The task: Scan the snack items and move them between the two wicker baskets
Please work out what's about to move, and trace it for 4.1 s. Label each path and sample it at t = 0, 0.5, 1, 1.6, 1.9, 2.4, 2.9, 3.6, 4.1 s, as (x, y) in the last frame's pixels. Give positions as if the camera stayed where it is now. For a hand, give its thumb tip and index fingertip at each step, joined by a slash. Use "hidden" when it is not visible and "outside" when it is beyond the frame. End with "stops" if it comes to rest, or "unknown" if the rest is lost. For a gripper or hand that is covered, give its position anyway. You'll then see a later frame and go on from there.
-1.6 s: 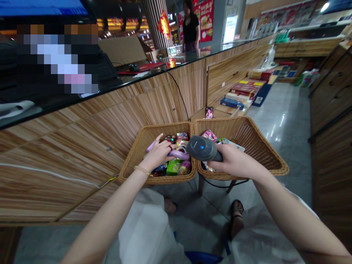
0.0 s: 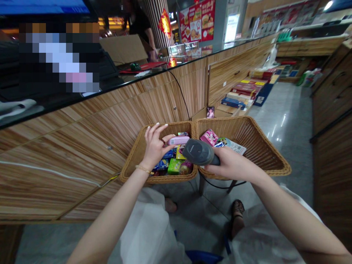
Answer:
gray handheld barcode scanner: (201, 153) (206, 147) (208, 144) (208, 144) (207, 145) (204, 148) (204, 149) (205, 148) (210, 145)
yellow cartoon snack box: (180, 153) (180, 153) (180, 153) (184, 147) (182, 145) (180, 141) (177, 139) (177, 135) (208, 126)
left hand: (175, 144)/(174, 137) (189, 135)/(190, 121) (176, 157)/(179, 134) (178, 158)/(179, 137) (179, 155)/(179, 134) (181, 153)/(178, 128) (179, 149)/(176, 126) (180, 147)/(175, 124) (204, 145)/(207, 125)
right hand: (205, 167)/(202, 163) (212, 162)/(209, 159) (213, 159)/(213, 158) (212, 159)/(213, 157) (212, 159)/(212, 158) (210, 162)/(208, 160) (210, 162)/(207, 158) (211, 161)/(210, 159) (215, 159)/(216, 159)

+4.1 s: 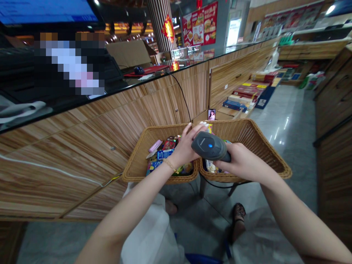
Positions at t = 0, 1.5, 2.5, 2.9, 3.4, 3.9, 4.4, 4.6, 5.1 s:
gray handheld barcode scanner: (210, 147) (206, 148) (207, 148) (207, 148) (205, 150) (203, 153) (203, 152) (204, 150) (209, 148)
yellow cartoon snack box: (208, 128) (213, 138) stops
slim blue gum pack: (164, 155) (178, 140) (177, 150) (175, 150) (178, 140) (180, 141) (180, 141) (181, 141) hidden
left hand: (205, 147)/(208, 127) (179, 148)/(175, 136) (182, 158)/(183, 145) (175, 154)/(176, 141) (175, 144)/(174, 139) (177, 144)/(177, 141) (177, 144)/(178, 140) (178, 144)/(178, 139) (194, 143)/(202, 131)
right hand: (215, 161)/(216, 161) (211, 161)/(210, 160) (212, 161)/(212, 160) (212, 161)/(213, 160) (210, 163)/(209, 161) (208, 166)/(205, 161) (209, 165)/(206, 162) (210, 164)/(207, 161) (213, 163)/(210, 159)

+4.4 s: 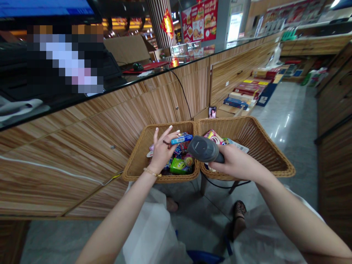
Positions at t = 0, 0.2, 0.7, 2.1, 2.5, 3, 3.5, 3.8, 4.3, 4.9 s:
gray handheld barcode scanner: (205, 150) (206, 148) (211, 146) (207, 147) (207, 148) (205, 151) (205, 151) (206, 151) (216, 144) (215, 142)
slim blue gum pack: (181, 139) (182, 139) hidden hidden hidden hidden hidden hidden (221, 164) (221, 164)
red snack box: hidden hidden hidden (171, 148) (170, 146) (176, 132) (175, 133) (175, 133) (194, 126) (206, 131)
left hand: (178, 142)/(179, 138) (179, 142)/(179, 138) (195, 141)/(203, 129) (169, 159)/(178, 138) (172, 156)/(175, 131) (185, 147)/(168, 119) (184, 146)/(166, 119) (184, 146)/(167, 119) (199, 148)/(195, 115) (179, 147)/(177, 125)
right hand: (211, 164)/(208, 160) (212, 163)/(209, 160) (215, 161)/(212, 157) (213, 161)/(210, 159) (212, 162)/(210, 159) (211, 164)/(208, 161) (211, 165)/(208, 162) (211, 165)/(209, 161) (219, 159)/(218, 156) (219, 156)/(218, 155)

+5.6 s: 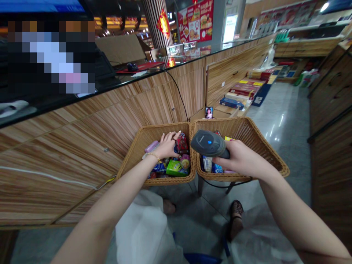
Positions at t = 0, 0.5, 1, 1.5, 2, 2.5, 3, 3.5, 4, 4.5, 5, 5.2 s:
gray handheld barcode scanner: (210, 144) (204, 149) (199, 150) (200, 150) (221, 142) (225, 164) (206, 176) (204, 177) (203, 182) (201, 182) (187, 181) (183, 181)
red snack box: (181, 143) (174, 142) (178, 138) (179, 138) (192, 131) (202, 147) stops
blue and red snack box: (173, 150) (173, 150) (173, 150) (173, 150) (173, 150) (173, 150) (173, 150) (177, 150) (169, 146) (169, 148) (156, 142) (159, 143)
left hand: (179, 156)/(180, 132) (177, 153)/(175, 126) (180, 152)/(177, 128) (180, 152)/(177, 128) (197, 149)/(185, 117) (172, 145)/(167, 122) (161, 156)/(165, 140) (172, 156)/(186, 144) (177, 158)/(175, 129) (170, 156)/(169, 132) (150, 134)/(167, 138) (151, 134)/(168, 138)
right hand: (214, 159)/(214, 159) (210, 163)/(207, 159) (205, 165)/(201, 159) (206, 163)/(203, 158) (222, 160)/(224, 162) (215, 181)/(222, 187) (196, 192)/(200, 195) (193, 194)/(199, 197) (191, 199)/(197, 201) (191, 200)/(194, 203) (184, 197)/(185, 203) (180, 196)/(182, 201)

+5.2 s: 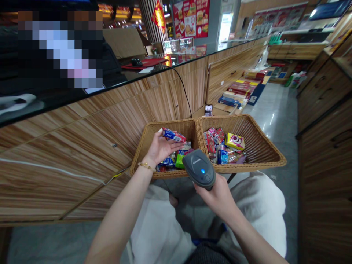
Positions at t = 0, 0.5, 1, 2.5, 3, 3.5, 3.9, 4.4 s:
gray handheld barcode scanner: (199, 169) (200, 170) (211, 179) (217, 177) (212, 176) (212, 169) (214, 168) (216, 174)
blue and red snack box: (175, 136) (174, 136) (210, 137) (249, 159) stops
green snack box: (180, 159) (180, 159) (180, 159) (182, 161) (184, 145) (183, 140) (183, 140) (202, 135)
left hand: (163, 129)/(178, 133) (163, 129)/(178, 133) (204, 134)/(199, 117) (180, 166)/(181, 155) (178, 148)/(182, 141) (177, 146)/(181, 138) (178, 146)/(181, 138) (196, 141)/(201, 133)
right hand: (199, 182)/(200, 187) (199, 185)/(201, 190) (207, 194)/(209, 199) (211, 190)/(212, 196) (209, 191)/(209, 198) (209, 181)/(212, 189) (211, 179)/(213, 189) (213, 188)/(212, 192)

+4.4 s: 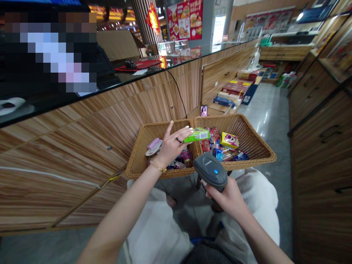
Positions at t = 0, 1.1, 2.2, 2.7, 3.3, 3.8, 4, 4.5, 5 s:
green snack box: (196, 135) (226, 152) stops
white-backed carded snack pack: (152, 151) (154, 150) (176, 145) (175, 144) (183, 142) (181, 142) (180, 142) (200, 133) (225, 149)
left hand: (190, 141)/(195, 133) (158, 151)/(158, 153) (177, 156)/(173, 144) (177, 153)/(175, 141) (173, 152)/(178, 134) (173, 153)/(174, 134) (173, 153)/(174, 134) (191, 146)/(193, 124) (174, 143)/(175, 126)
right hand: (207, 186)/(207, 190) (207, 186)/(207, 192) (206, 187)/(207, 193) (208, 187)/(210, 194) (208, 180)/(211, 189) (205, 177)/(209, 184) (206, 178)/(209, 184) (209, 184)/(211, 190) (212, 184)/(214, 192)

